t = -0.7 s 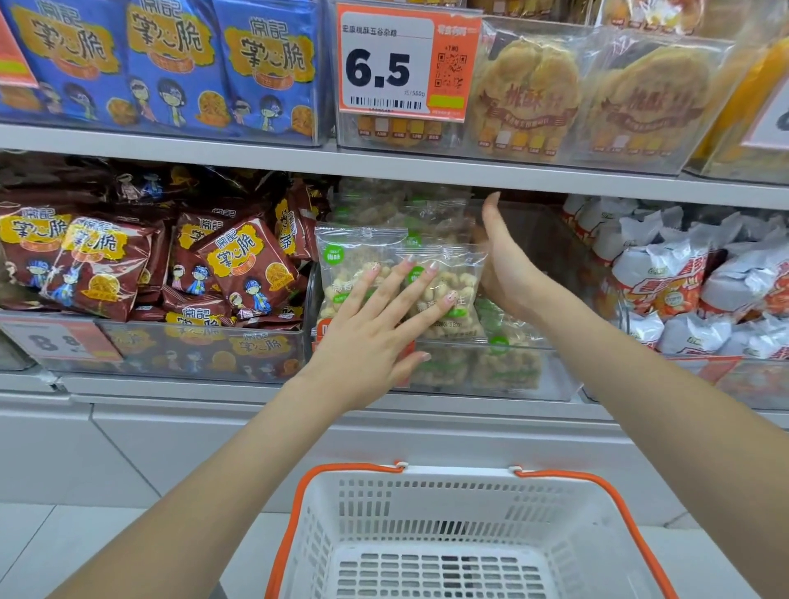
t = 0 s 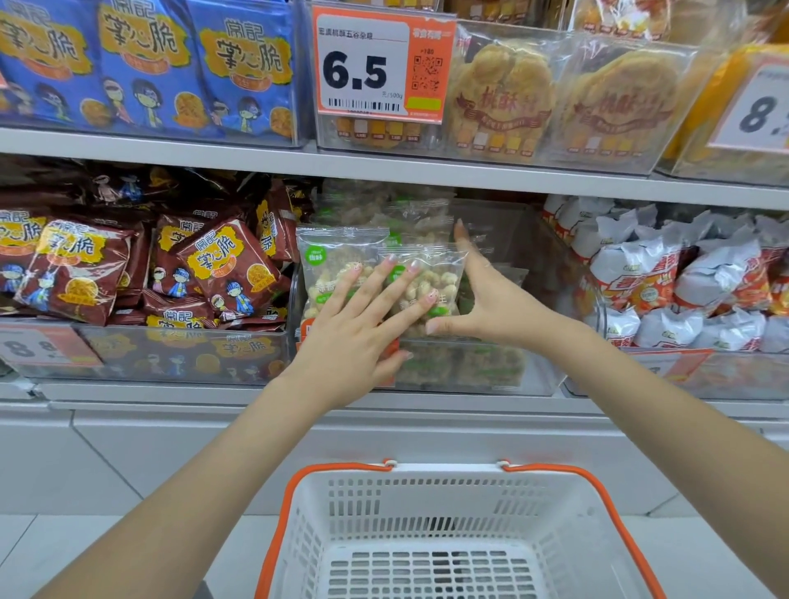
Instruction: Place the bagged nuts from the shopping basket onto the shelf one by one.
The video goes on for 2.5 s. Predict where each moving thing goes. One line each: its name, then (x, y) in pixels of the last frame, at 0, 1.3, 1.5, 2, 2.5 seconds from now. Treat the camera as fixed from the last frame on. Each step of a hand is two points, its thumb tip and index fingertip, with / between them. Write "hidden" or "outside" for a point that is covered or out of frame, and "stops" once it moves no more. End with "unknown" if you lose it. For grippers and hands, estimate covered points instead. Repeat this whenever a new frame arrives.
left hand: (409, 344)/(424, 288) (405, 348)/(425, 290) (404, 347)/(425, 291) (408, 347)/(428, 285) (391, 356)/(399, 287)
right hand: (416, 326)/(449, 222) (472, 312)/(509, 248) (475, 301)/(531, 243) (480, 261)/(516, 261) (479, 298)/(510, 292)

